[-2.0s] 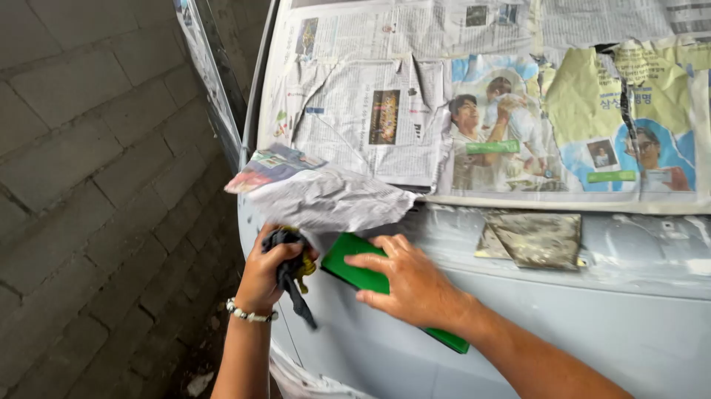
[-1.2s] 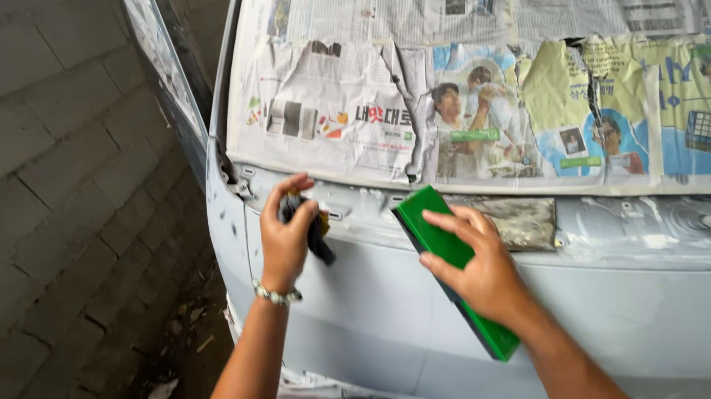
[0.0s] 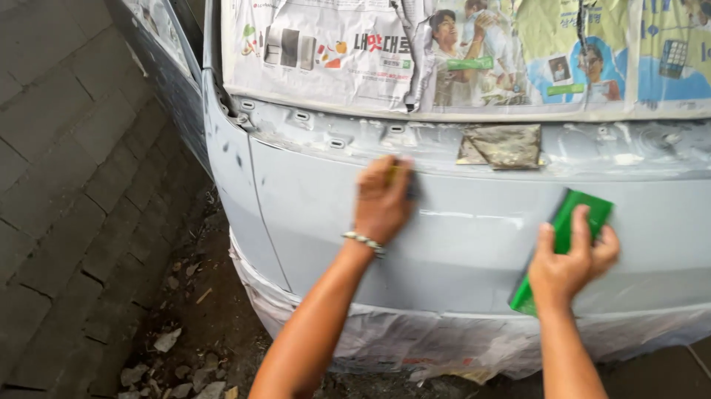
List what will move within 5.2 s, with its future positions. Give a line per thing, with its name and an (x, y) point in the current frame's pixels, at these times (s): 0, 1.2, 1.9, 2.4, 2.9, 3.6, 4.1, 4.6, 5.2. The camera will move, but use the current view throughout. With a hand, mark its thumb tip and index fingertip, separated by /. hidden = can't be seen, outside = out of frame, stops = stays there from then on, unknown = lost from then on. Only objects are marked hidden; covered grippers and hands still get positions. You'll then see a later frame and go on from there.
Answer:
green sanding block: (561, 250) (318, 211) (372, 196) (489, 214) (497, 231) (534, 224) (607, 203) (612, 203) (568, 191)
gray and yellow rag bundle: (401, 180) (272, 117) (297, 164) (403, 185) (434, 205) (486, 211) (482, 213) (475, 210) (471, 212)
left hand: (405, 196)/(407, 161) (284, 113)/(274, 117) (306, 152)/(296, 144) (414, 187)/(412, 165) (461, 233)/(472, 217) (495, 228)/(504, 188) (493, 224)/(492, 195) (476, 229)/(492, 188) (478, 226)/(485, 180)
right hand: (549, 232)/(584, 213) (281, 203)/(277, 191) (344, 194)/(332, 164) (472, 192)/(498, 165) (488, 221)/(504, 191) (512, 209)/(536, 181) (592, 175)/(643, 155) (604, 175)/(646, 152) (550, 169)/(594, 141)

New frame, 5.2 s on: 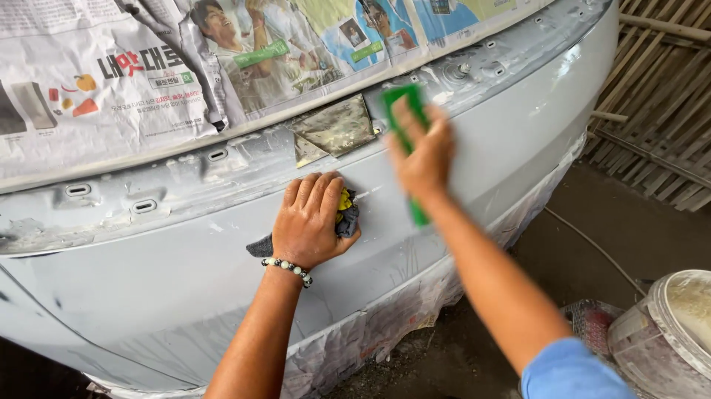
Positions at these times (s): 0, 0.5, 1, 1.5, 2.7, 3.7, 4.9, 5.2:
green sanding block: (413, 152) (470, 129) (452, 171) (394, 223) (440, 232) (405, 202) (386, 229) (343, 254)
gray and yellow rag bundle: (340, 212) (343, 211) (343, 211) (341, 208) (344, 208) (339, 218) (277, 252) (273, 250)
left hand: (353, 221)/(338, 175) (355, 221)/(337, 184) (357, 219)/(334, 179) (355, 218)/(334, 180) (354, 209)/(335, 179) (350, 216)/(327, 186) (288, 262)/(270, 227) (291, 265)/(273, 227)
right hand: (391, 137)/(414, 100) (441, 109)/(463, 78) (430, 150)/(460, 117) (388, 207)/(406, 175) (420, 217)/(445, 192) (381, 196)/(389, 164) (363, 222)/(398, 195) (335, 253)/(336, 229)

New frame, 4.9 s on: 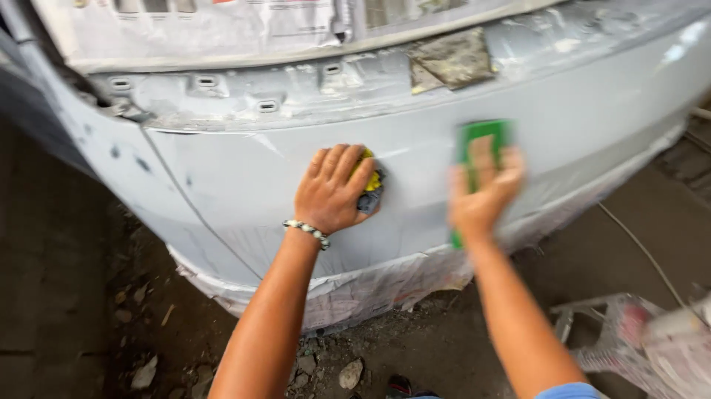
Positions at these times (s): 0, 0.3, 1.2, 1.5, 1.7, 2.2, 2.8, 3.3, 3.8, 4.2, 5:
green sanding block: (481, 180) (426, 199) (452, 172) (411, 174) (468, 172) (320, 208) (195, 186) (163, 160) (187, 214) (192, 213) (224, 239)
gray and yellow rag bundle: (368, 183) (365, 180) (372, 178) (369, 184) (301, 198) (226, 208) (157, 249) (253, 354) (207, 298) (173, 262) (166, 226)
left hand: (374, 195)/(367, 155) (376, 198)/(370, 156) (382, 192)/(377, 154) (371, 201)/(369, 155) (305, 223)/(313, 183) (244, 222)/(216, 186) (135, 233)/(150, 228) (230, 328)/(262, 333) (194, 298)/(207, 273) (138, 257)/(171, 240) (199, 239)/(143, 210)
right hand: (455, 170)/(506, 145) (413, 197)/(428, 171) (424, 171)/(445, 136) (396, 170)/(407, 134) (442, 152)/(474, 119) (303, 183)/(319, 149) (171, 188)/(143, 151) (139, 163)/(104, 120) (170, 207)/(141, 168) (174, 207)/(154, 168) (223, 230)/(203, 202)

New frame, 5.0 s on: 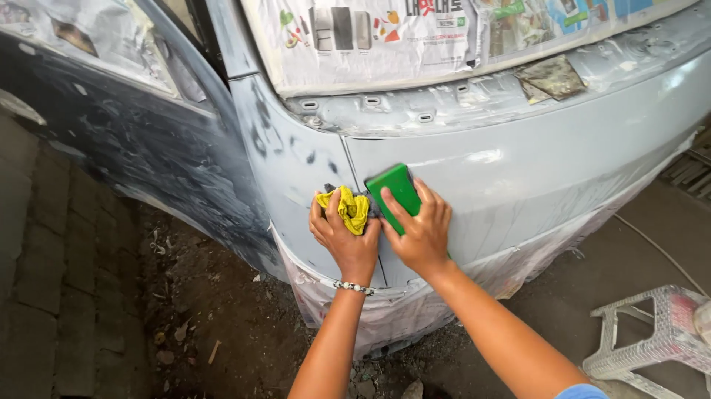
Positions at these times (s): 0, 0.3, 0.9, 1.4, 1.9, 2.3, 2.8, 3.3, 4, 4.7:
green sanding block: (405, 211) (443, 208) (405, 227) (411, 199) (403, 221) (414, 211) (399, 205) (447, 170) (431, 188) (406, 194)
gray and yellow rag bundle: (348, 208) (376, 169) (396, 135) (395, 136) (393, 130) (392, 132) (400, 124) (390, 129) (244, 87) (346, 175)
left hand: (369, 218)/(335, 195) (382, 175)/(387, 151) (406, 138)/(400, 120) (407, 139)/(402, 119) (403, 133)/(395, 113) (404, 131)/(395, 113) (409, 128)/(402, 105) (403, 126)/(389, 105) (258, 75)/(224, 59) (352, 178)/(334, 136)
right hand: (394, 207)/(398, 180) (421, 197)/(444, 166) (380, 234)/(377, 215) (385, 205)/(389, 180) (383, 232)/(382, 210) (393, 212)/(406, 183) (382, 219)/(382, 195) (427, 158)/(445, 123) (420, 188)/(429, 150) (392, 187)/(409, 152)

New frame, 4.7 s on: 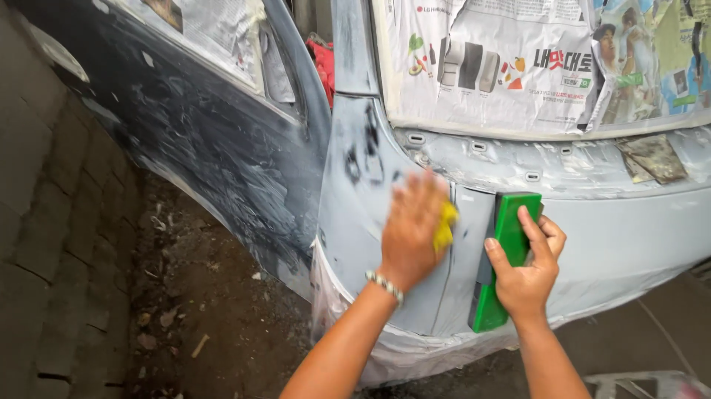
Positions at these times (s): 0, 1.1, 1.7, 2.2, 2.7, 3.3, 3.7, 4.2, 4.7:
green sanding block: (504, 260) (433, 184) (385, 218) (434, 230) (412, 228) (319, 168) (301, 155) (297, 148) (289, 211)
gray and yellow rag bundle: (441, 225) (322, 219) (380, 227) (434, 233) (476, 236) (434, 242) (422, 230) (414, 228) (403, 226)
left hand: (442, 227)/(441, 181) (332, 215)/(323, 192) (395, 225)/(380, 191) (402, 242)/(419, 193) (463, 258)/(425, 197) (350, 167)/(325, 129) (327, 163)/(308, 127) (319, 157)/(304, 121) (308, 213)/(294, 183)
right hand: (487, 248)/(518, 215) (394, 190)/(401, 147) (409, 231)/(399, 195) (436, 237)/(449, 222) (506, 228)/(493, 217) (455, 240)/(458, 233) (439, 232)/(447, 227) (429, 227)/(437, 222) (416, 226)/(437, 218)

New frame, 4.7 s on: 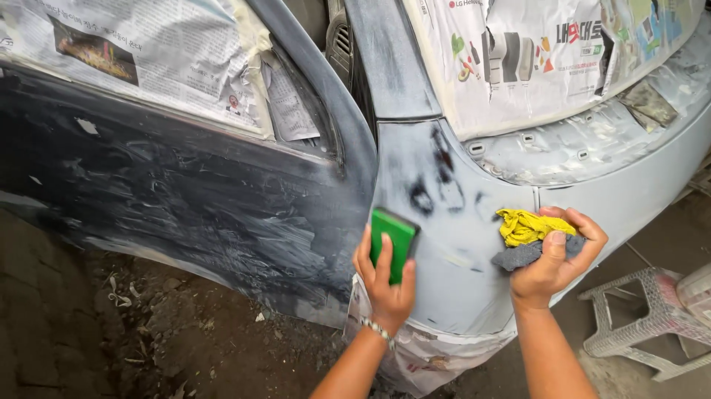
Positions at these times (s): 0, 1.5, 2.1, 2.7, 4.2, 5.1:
green sanding block: (388, 257) (419, 229) (427, 234) (441, 172) (393, 234) (424, 301)
gray and yellow rag bundle: (531, 236) (522, 201) (520, 203) (554, 198) (532, 195) (529, 203)
left hand: (408, 252)/(384, 225) (449, 240)/(421, 209) (451, 245)/(429, 216) (478, 169)/(464, 129) (422, 236)/(392, 208) (411, 268)/(379, 259)
right hand: (557, 235)/(569, 218) (506, 189)/(513, 194) (503, 190)/(513, 192) (593, 191)/(551, 179) (553, 189)/(532, 183) (551, 192)/(533, 188)

